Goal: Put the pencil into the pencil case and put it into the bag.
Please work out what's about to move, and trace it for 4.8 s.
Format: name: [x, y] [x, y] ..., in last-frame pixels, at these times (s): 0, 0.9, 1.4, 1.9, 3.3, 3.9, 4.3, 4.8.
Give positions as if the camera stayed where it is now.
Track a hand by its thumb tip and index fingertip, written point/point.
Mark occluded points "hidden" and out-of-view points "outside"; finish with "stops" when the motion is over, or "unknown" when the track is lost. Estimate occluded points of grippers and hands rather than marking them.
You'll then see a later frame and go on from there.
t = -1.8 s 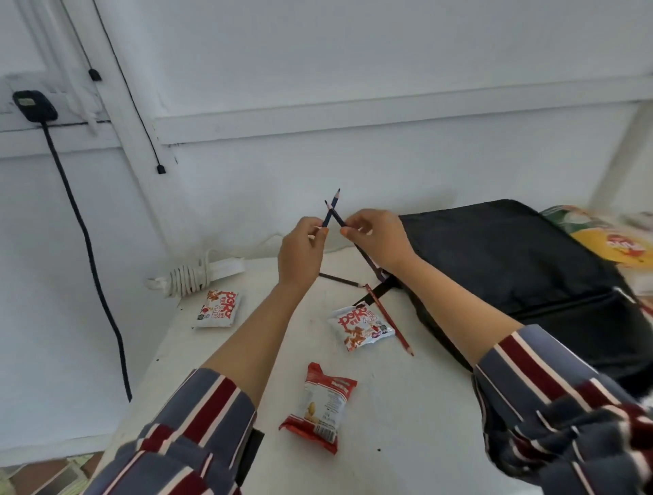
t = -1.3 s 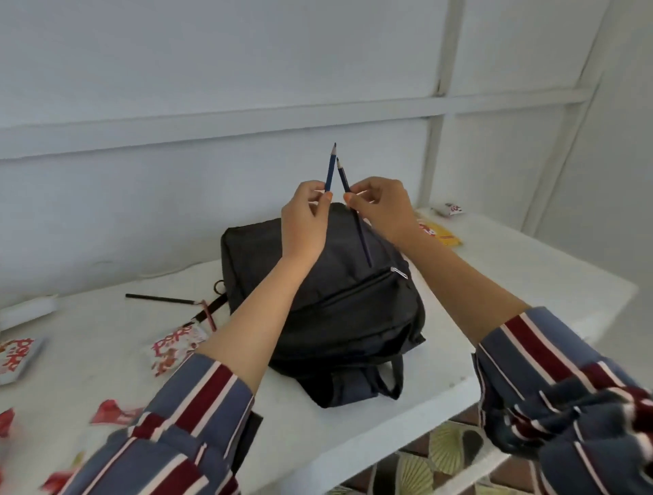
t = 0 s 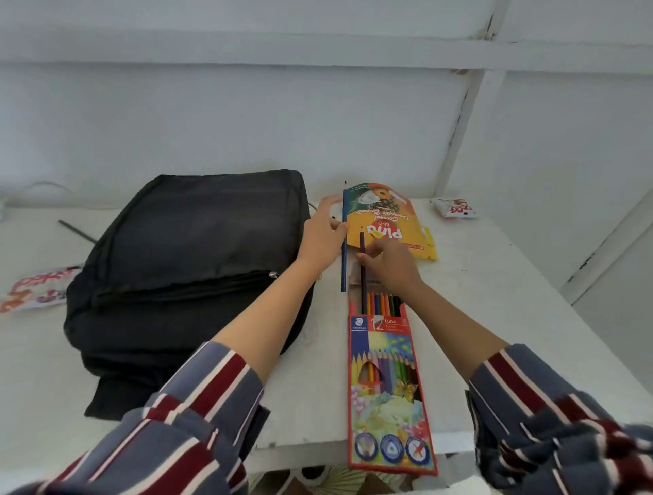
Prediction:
blue pencil: [344, 237] [346, 259] [346, 258] [364, 255] [361, 283] [362, 283] hidden hidden
dark purple pencil: [362, 270] [365, 297] hidden hidden hidden hidden hidden hidden
colored pencil box: [388, 380] [388, 380] [388, 380] [388, 380] [390, 391] [383, 371] [382, 362] [371, 338]
left hand: [343, 221]/[341, 196] [346, 242]/[343, 216] [345, 240]/[343, 215] [361, 234]/[353, 208] [370, 287]/[363, 261] [370, 289]/[363, 265] [369, 293]/[368, 278] [365, 245]/[362, 232]
right hand: [359, 249]/[366, 252] [362, 294]/[361, 270] [363, 297]/[356, 289] [380, 281]/[370, 271] [377, 286]/[371, 270] [381, 279]/[373, 263] [380, 271]/[375, 254] [375, 249]/[368, 239]

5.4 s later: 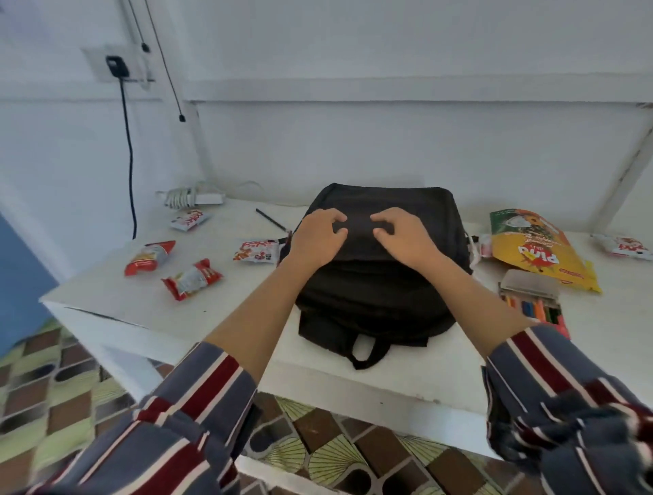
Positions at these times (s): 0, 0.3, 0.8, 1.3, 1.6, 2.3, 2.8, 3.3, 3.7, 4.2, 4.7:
dark brown pencil: [271, 220] [271, 220] [271, 220] [271, 220] [271, 222] [266, 209] [270, 167] [373, 194] [494, 250] [506, 278] [505, 275]
red pencil: hidden [277, 256] [277, 256] [277, 256] [277, 256] [270, 249] [275, 174] [390, 166] [529, 239] [536, 265] [529, 281]
left hand: [344, 227]/[345, 216] [259, 238]/[263, 228] [253, 220]/[259, 212] [271, 220]/[285, 215] [276, 220]/[285, 222] [275, 209]/[280, 211] [271, 167]/[277, 161] [381, 190]/[392, 165] [499, 253]/[515, 218] [512, 280]/[525, 251] [506, 272]/[519, 250]
right hand: [375, 227]/[371, 215] [293, 234]/[292, 221] [279, 226]/[270, 224] [292, 237]/[281, 239] [287, 241]/[281, 240] [287, 227]/[282, 231] [293, 182]/[288, 179] [392, 198]/[396, 192] [513, 270]/[544, 220] [521, 292]/[542, 244] [508, 297]/[516, 261]

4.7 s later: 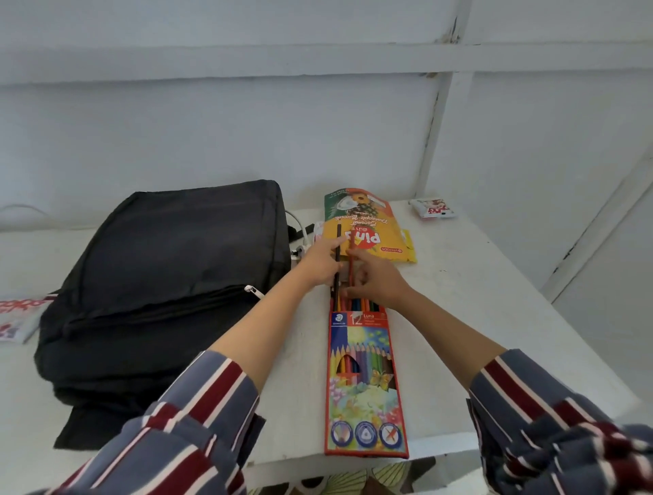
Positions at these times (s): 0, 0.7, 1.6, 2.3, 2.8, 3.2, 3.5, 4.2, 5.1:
dark brown pencil: [337, 267] [332, 273] [330, 276] [330, 275] [346, 252] [355, 260] [358, 257] [354, 286] hidden
red pencil: [351, 274] [351, 286] [351, 294] [351, 302] hidden hidden hidden hidden hidden
left hand: [336, 264]/[347, 236] [335, 271]/[341, 241] [335, 273]/[340, 244] [335, 273]/[341, 243] [353, 251]/[353, 218] [346, 256]/[351, 230] [332, 278]/[344, 258] [333, 280]/[347, 274] [333, 285]/[345, 269]
right hand: [341, 292]/[344, 249] [344, 284]/[346, 250] [350, 287]/[344, 266] [349, 294]/[346, 282] [356, 251]/[355, 234] [347, 271]/[355, 226] [349, 268]/[369, 217] [348, 281]/[346, 260] [349, 303]/[348, 268]

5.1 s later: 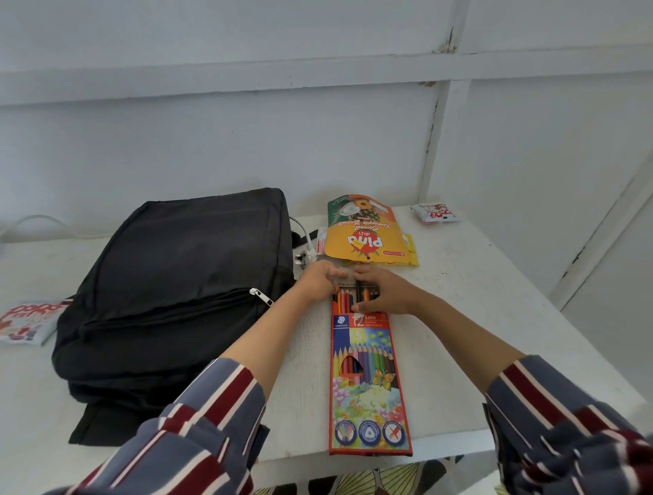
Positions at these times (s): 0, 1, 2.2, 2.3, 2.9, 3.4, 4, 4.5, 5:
colored pencil box: [366, 371] [365, 369] [361, 364] [360, 365] [346, 345] [356, 332] [366, 321] stops
left hand: [336, 288]/[348, 273] [334, 287]/[343, 271] [341, 295]/[345, 280] [345, 300]/[347, 281] [362, 294]/[382, 284] [376, 340]/[372, 287] [386, 341]/[383, 282] [393, 343]/[386, 282] [392, 341]/[388, 277]
right hand: [351, 306]/[351, 271] [354, 303]/[352, 287] [372, 293]/[366, 281] [372, 292]/[365, 281] [402, 305]/[403, 290] [409, 318]/[402, 285] [418, 315]/[412, 291] [423, 307]/[414, 281] [426, 311]/[417, 281]

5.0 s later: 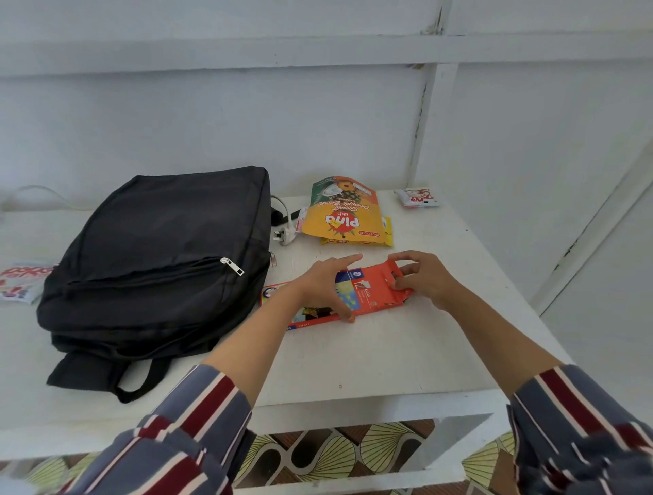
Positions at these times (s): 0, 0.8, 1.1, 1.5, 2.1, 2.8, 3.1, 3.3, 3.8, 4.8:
colored pencil box: [333, 296] [331, 293] [331, 295] [329, 307] [324, 311] [345, 316] [354, 313] [355, 322] [348, 307] [215, 346]
left hand: [356, 314]/[359, 255] [359, 311]/[357, 248] [350, 288]/[336, 250] [347, 289]/[325, 255] [341, 297]/[349, 266] [330, 307]/[340, 280] [341, 302]/[354, 276] [343, 308]/[355, 279] [265, 269]/[270, 249] [106, 251]/[112, 252]
right hand: [392, 288]/[386, 260] [374, 281]/[379, 259] [378, 274]/[389, 257] [371, 282]/[384, 255] [361, 278]/[348, 252] [378, 298]/[362, 273] [378, 292]/[363, 278] [381, 307]/[361, 297] [383, 313]/[360, 287] [250, 382]/[251, 310]

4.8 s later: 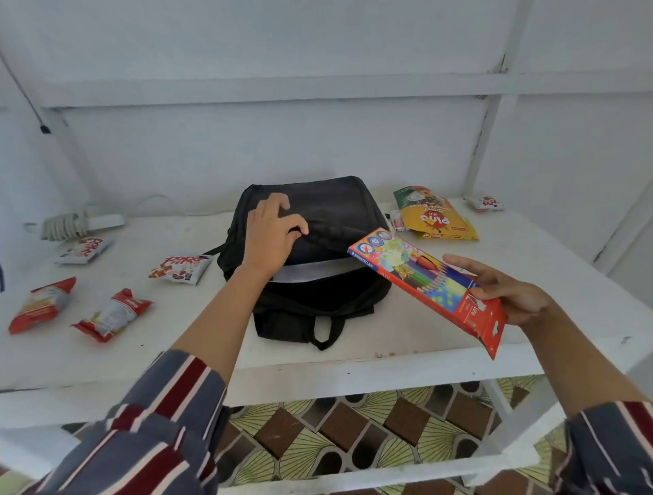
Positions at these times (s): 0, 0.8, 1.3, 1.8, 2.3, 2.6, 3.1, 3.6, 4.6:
colored pencil box: [430, 287] [382, 271] [394, 277] [373, 279] [370, 248] [357, 236] [353, 231] [349, 237] [352, 230]
left hand: [293, 232]/[300, 232] [305, 285]/[317, 274] [303, 269]/[317, 248] [295, 243]/[312, 215] [303, 210]/[314, 188] [304, 205]/[314, 184] [303, 203]/[312, 184] [306, 208]/[311, 179] [296, 217]/[319, 212]
right hand: [490, 297]/[446, 263] [416, 276]/[397, 251] [439, 291]/[416, 259] [407, 285]/[386, 264] [383, 255]/[379, 234] [365, 238]/[367, 222] [358, 251]/[354, 233] stops

